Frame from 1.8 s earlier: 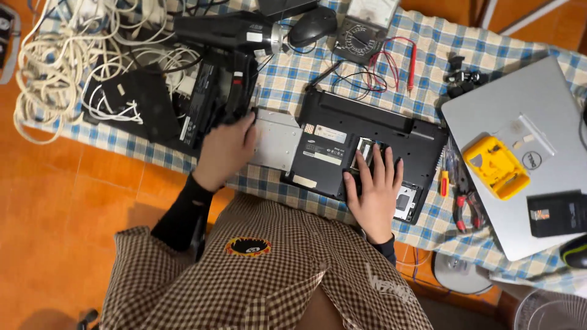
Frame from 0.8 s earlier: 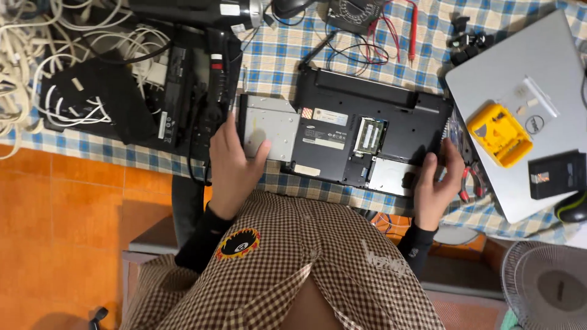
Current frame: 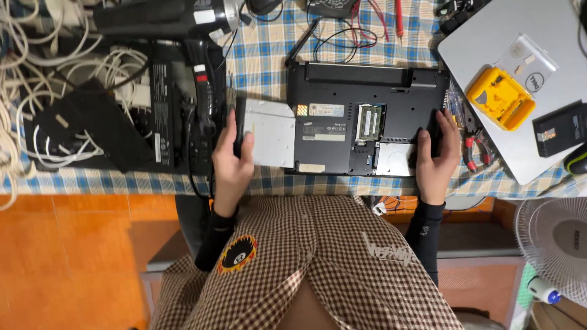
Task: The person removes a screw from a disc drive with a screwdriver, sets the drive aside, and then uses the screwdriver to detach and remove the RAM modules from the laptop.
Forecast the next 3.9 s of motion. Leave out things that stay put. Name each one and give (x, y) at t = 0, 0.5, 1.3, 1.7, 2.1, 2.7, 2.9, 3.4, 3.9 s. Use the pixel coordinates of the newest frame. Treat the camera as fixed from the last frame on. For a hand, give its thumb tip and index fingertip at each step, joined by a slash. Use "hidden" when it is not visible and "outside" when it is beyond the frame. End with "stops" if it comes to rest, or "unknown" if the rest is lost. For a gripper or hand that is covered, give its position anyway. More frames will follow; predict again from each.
black Samsung laptop: (366, 120) (359, 119) (350, 113) (352, 114) (350, 108) (342, 111) (344, 108) (334, 105) (343, 117)
left hand: (251, 134)/(233, 109) (272, 169)/(248, 127) (293, 166)/(270, 131) (290, 159)/(266, 124) (286, 158)/(264, 124) (283, 141)/(257, 106) (287, 142)/(265, 104) (280, 145)/(250, 103) (300, 125)/(270, 86)
right hand: (425, 131)/(437, 112) (425, 131)/(437, 114) (426, 133)/(425, 116) (423, 135)/(419, 120) (414, 133)/(409, 119) (423, 132)/(423, 115) (439, 134)/(442, 118) (418, 130)/(418, 112) (425, 133)/(433, 112)

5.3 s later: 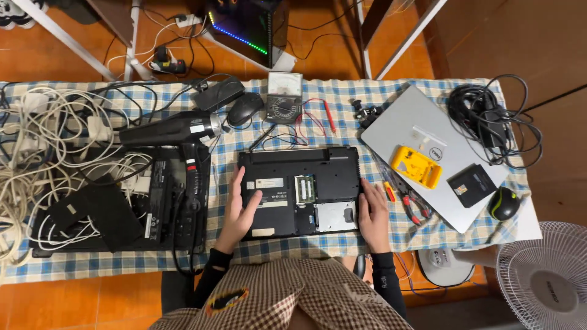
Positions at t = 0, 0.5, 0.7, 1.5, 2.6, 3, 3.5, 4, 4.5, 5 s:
left hand: (260, 195)/(245, 168) (245, 196)/(232, 174) (244, 194)/(232, 172) (260, 211)/(245, 186) outside/(313, 320) (314, 329)/(343, 329) (310, 264)/(314, 267) (301, 243)/(311, 246) (304, 246)/(313, 249) (309, 284)/(322, 273)
right hand: (364, 197)/(365, 181) (364, 201)/(363, 186) (364, 196)/(363, 181) (362, 200)/(363, 184) (362, 196)/(362, 183) (360, 201)/(362, 186) (358, 190)/(359, 175) (382, 216)/(387, 204) (372, 201)/(377, 189) (378, 200)/(384, 189)

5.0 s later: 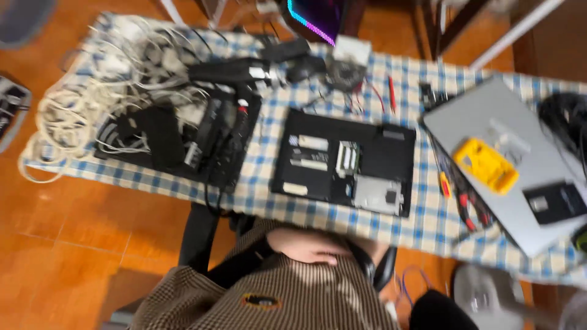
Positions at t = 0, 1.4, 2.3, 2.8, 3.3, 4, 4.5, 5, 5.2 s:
left hand: (337, 265)/(353, 258) (280, 152)/(271, 129) (309, 166)/(309, 153) (306, 150)/(303, 151) (312, 149)/(306, 130) (325, 152)/(318, 130) (321, 149)/(313, 128) (306, 146)/(301, 127) (305, 143)/(301, 125)
right hand: (437, 187)/(447, 176) (393, 173)/(400, 153) (389, 170)/(399, 150) (405, 168)/(405, 168) (403, 183)/(406, 173) (420, 187)/(421, 176) (414, 186)/(413, 176) (401, 180)/(399, 169) (400, 180)/(398, 167)

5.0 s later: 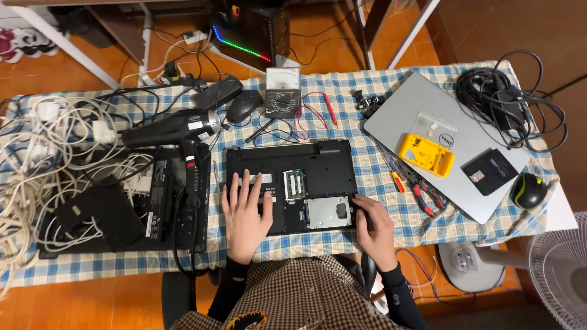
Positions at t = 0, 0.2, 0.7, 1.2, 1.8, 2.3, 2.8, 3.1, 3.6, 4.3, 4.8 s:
left hand: (267, 195)/(259, 176) (265, 193)/(258, 175) (267, 194)/(255, 167) (270, 196)/(255, 170) (267, 190)/(256, 168) (264, 187)/(255, 168) (261, 188)/(256, 169) (263, 191)/(256, 171) (266, 194)/(257, 173) (230, 189)/(224, 172) (224, 196)/(221, 180)
right hand: (359, 211)/(356, 201) (359, 211)/(354, 200) (349, 207)/(349, 193) (345, 209)/(346, 195) (346, 208)/(347, 192) (345, 205)/(347, 189) (378, 172)/(381, 162) (375, 155)/(379, 152) (387, 164)/(394, 162) (482, 218)/(496, 213) (359, 185)/(359, 171)

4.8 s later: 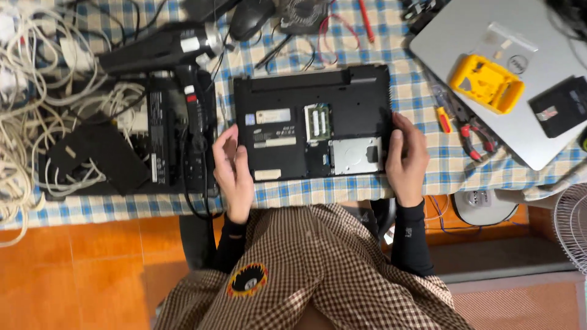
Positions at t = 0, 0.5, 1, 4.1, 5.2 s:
screwdriver with yellow and red handle: (439, 108) (439, 108) (438, 110) (578, 63) outside
left hand: (240, 148)/(234, 130) (251, 149)/(235, 130) (260, 150)/(235, 125) outside (264, 143)/(241, 129)
right hand: (395, 131)/(397, 114) (406, 137)/(414, 120) (440, 135)/(453, 130) outside outside

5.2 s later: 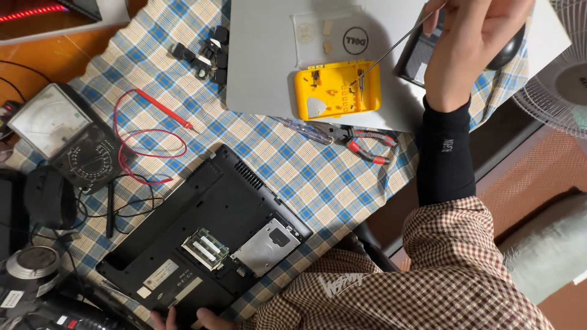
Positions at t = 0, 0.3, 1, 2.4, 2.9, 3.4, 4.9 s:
screwdriver with yellow and red handle: (410, 33) (412, 19) (406, 25) (273, 198) (271, 206) (271, 202) (272, 188)
left hand: (185, 301)/(154, 307) (184, 309)/(153, 314) (224, 303)/(173, 301) (227, 288)/(156, 285) (227, 285)/(153, 282) (226, 285)/(152, 281) (227, 283)/(131, 293)
right hand: outside outside (460, 8)/(433, 19) (308, 187)/(299, 177) (307, 198)/(300, 187) (307, 197)/(301, 182) (305, 179)/(298, 166)

